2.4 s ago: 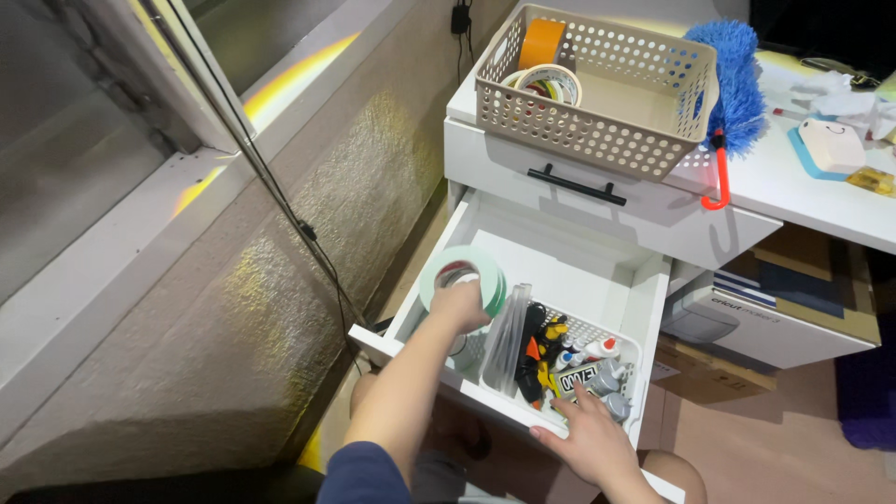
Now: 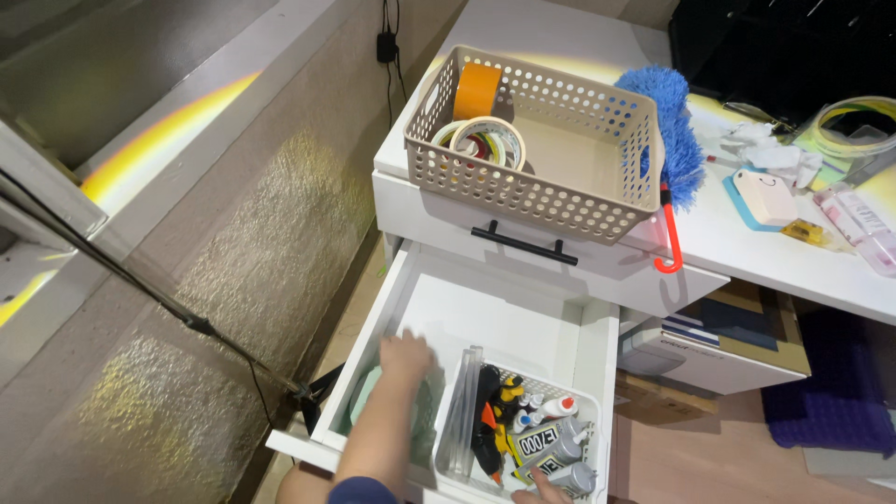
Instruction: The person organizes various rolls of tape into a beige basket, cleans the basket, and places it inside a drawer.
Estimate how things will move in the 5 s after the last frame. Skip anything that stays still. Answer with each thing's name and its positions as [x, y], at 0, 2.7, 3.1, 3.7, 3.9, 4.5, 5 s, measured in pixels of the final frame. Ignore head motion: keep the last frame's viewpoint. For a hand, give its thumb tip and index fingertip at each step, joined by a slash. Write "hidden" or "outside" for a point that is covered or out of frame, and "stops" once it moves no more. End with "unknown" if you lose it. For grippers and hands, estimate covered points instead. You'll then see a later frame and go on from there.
beige perforated basket: [535, 147] hidden [542, 390] outside outside outside outside
white tape roll with yellow-green core: [854, 129] [895, 120] [769, 249] [551, 471] [547, 479] [560, 450] [544, 451]
cream masking tape roll: [486, 144] [486, 144] [486, 144] [486, 144] [486, 144] [539, 448] [533, 461]
right hand: outside/[514, 487] outside/[894, 149] unknown

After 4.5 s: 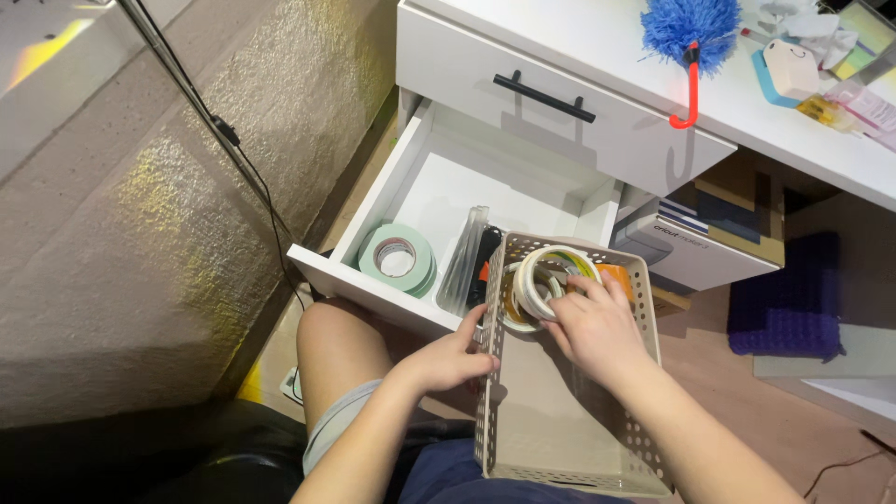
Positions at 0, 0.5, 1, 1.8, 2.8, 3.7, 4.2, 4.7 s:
beige perforated basket: [570, 367] [565, 364] [579, 361] [584, 364] [581, 365] [584, 357] [587, 345] hidden
white tape roll with yellow-green core: [557, 281] [540, 290] [549, 338] [575, 344] [557, 366] [531, 335] [428, 206] [433, 199]
cream masking tape roll: [535, 291] [529, 298] [534, 347] [553, 395] [578, 436] stops
left hand: [514, 371]/[496, 313] [511, 364]/[490, 316] [510, 360]/[509, 313] [501, 367]/[515, 311] [503, 367]/[516, 311] [492, 321]/[511, 278] [398, 212]/[400, 183] [415, 203]/[413, 197]
right hand: [547, 322]/[551, 312] [536, 334]/[535, 323] [537, 386]/[545, 377] [588, 382]/[575, 358] [567, 363]/[583, 323] [575, 365]/[568, 328] [524, 418]/[524, 357] unknown

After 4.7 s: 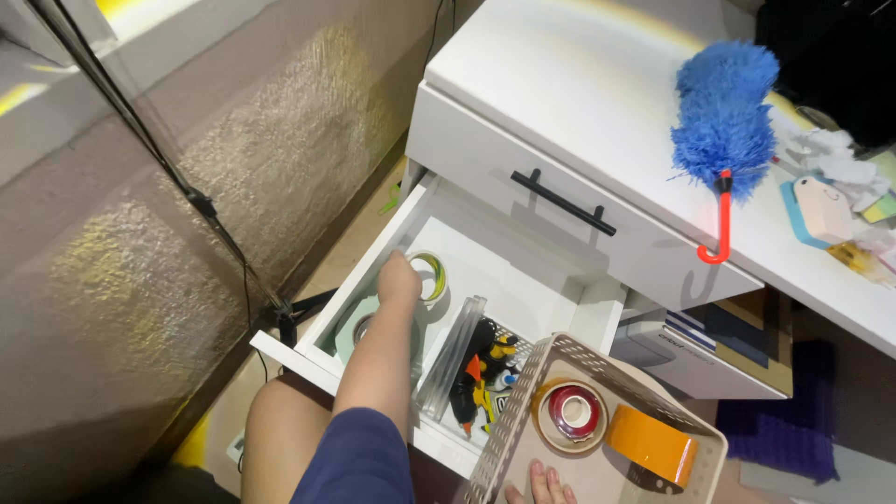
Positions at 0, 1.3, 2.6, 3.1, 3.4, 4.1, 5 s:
beige perforated basket: hidden [586, 457] [593, 427] [580, 473] outside stops
wide orange tape roll: [651, 445] [651, 445] [651, 445] [646, 422] [625, 438] [614, 468] [613, 477]
thin amber tape roll: [570, 416] [570, 416] [570, 416] [570, 416] [570, 416] [570, 416] [598, 430]
left hand: [405, 276]/[404, 268] [403, 308]/[408, 311] [433, 276]/[420, 265] [642, 451]/[659, 398] [609, 460]/[618, 430] [585, 442]/[599, 428] [581, 441]/[595, 422]

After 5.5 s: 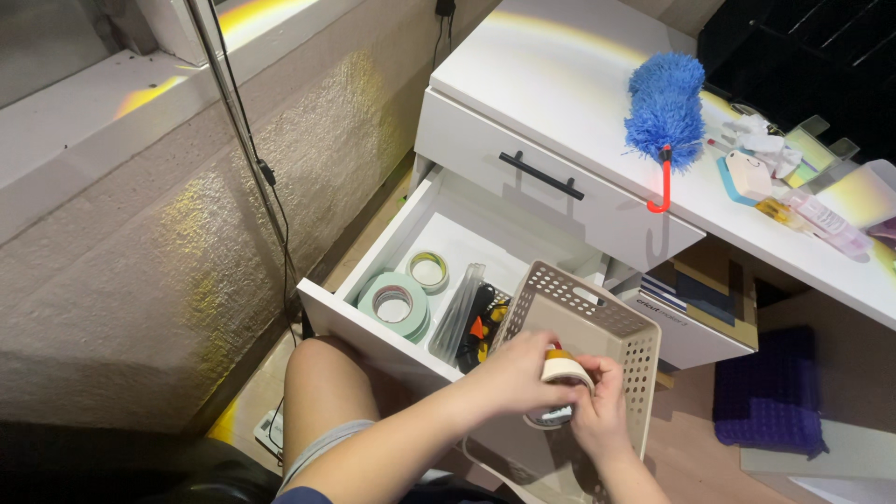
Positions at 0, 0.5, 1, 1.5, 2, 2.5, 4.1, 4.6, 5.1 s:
beige perforated basket: [563, 392] [559, 382] [563, 361] [561, 359] [562, 366] [564, 375] hidden hidden [569, 349]
wide orange tape roll: [589, 372] [589, 372] [589, 372] [589, 372] [589, 372] [595, 381] [429, 260] [428, 258] [412, 252]
cream masking tape roll: [560, 389] [457, 292] [408, 304] [396, 304] [391, 304] stops
thin amber tape roll: [559, 358] [460, 296] [411, 310] [402, 310] [394, 310] [384, 310] stops
left hand: [567, 380]/[559, 350] [437, 268]/[457, 253] [405, 281]/[406, 281] [403, 312]/[397, 297] [418, 296]/[417, 282] [587, 389]/[574, 374] [455, 264]/[457, 265] [446, 283]/[452, 278] [454, 274]/[453, 258]
right hand: [578, 383]/[583, 366] [514, 412]/[516, 381] [507, 429]/[509, 403] [506, 427]/[509, 400] [510, 422]/[512, 398] [516, 424]/[511, 388] unknown

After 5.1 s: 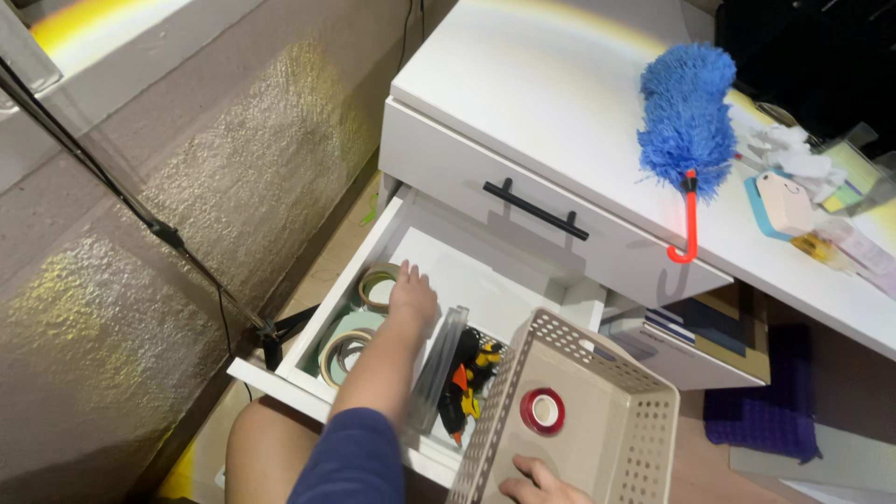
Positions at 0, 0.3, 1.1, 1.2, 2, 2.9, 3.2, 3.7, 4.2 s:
beige perforated basket: [571, 424] [564, 439] [576, 468] [569, 458] [569, 453] [567, 451] [563, 453] [565, 459] [567, 467]
small red tape roll: [542, 410] [542, 410] [575, 395] [453, 317] hidden hidden hidden hidden [358, 368]
left hand: [432, 314]/[431, 290] [511, 311]/[529, 298] [577, 441]/[579, 393] [463, 357]/[451, 306] [362, 381]/[365, 355] [359, 389]/[357, 369] [354, 375]/[360, 360] [369, 391]/[373, 370] [507, 432]/[496, 379]
right hand: [505, 503]/[501, 490] outside/[502, 485] outside outside/[502, 498] outside/[503, 495] outside/[504, 495] stops

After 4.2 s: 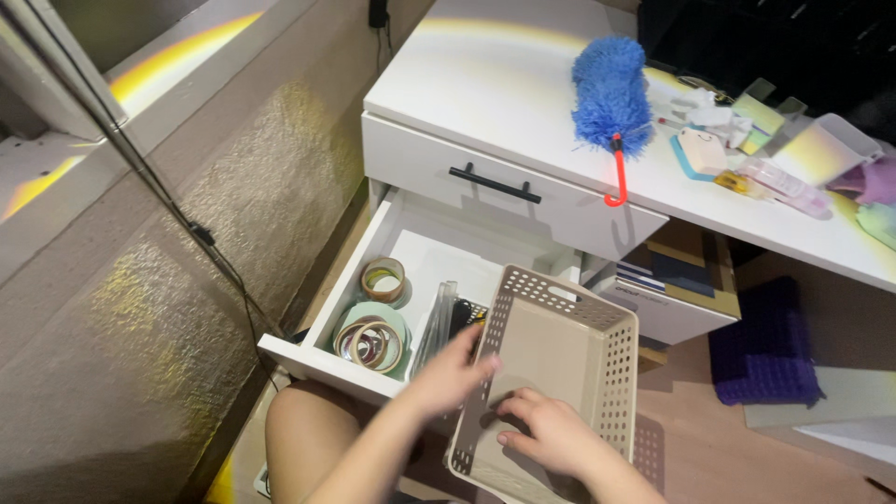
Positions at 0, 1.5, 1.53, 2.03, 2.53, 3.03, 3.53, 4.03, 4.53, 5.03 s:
beige perforated basket: [549, 388] [547, 349] [547, 348] [556, 435] [566, 446] [566, 446] [559, 448] [560, 447] [561, 450] [555, 444]
crumpled white wipe: [714, 116] [747, 100] [753, 104] [560, 371] outside [517, 406] [527, 363] [511, 395] [524, 372] [565, 437]
right hand: [502, 440]/[499, 417] [791, 101]/[793, 95] [802, 104]/[801, 98] [580, 348]/[575, 338] outside [482, 444]/[485, 387] [502, 392]/[533, 355] [476, 451]/[502, 402] [482, 449]/[517, 379] [521, 484]/[580, 416]

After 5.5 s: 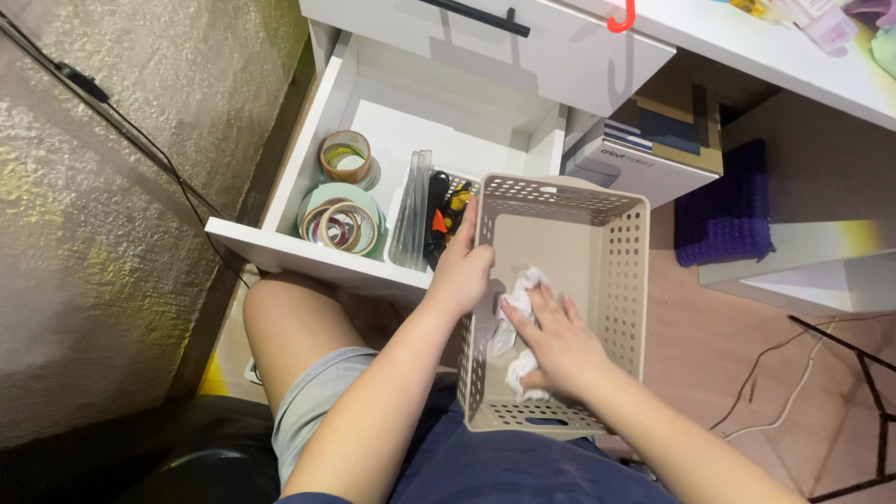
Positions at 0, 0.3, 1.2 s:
beige perforated basket: [554, 304] [560, 306] [551, 254]
crumpled white wipe: [519, 329] [513, 270] [514, 363]
left hand: [487, 260]/[473, 199] [493, 261]/[473, 204] [474, 220]/[445, 168]
right hand: [520, 383]/[504, 307] [510, 300]/[504, 276] [508, 364]/[509, 365]

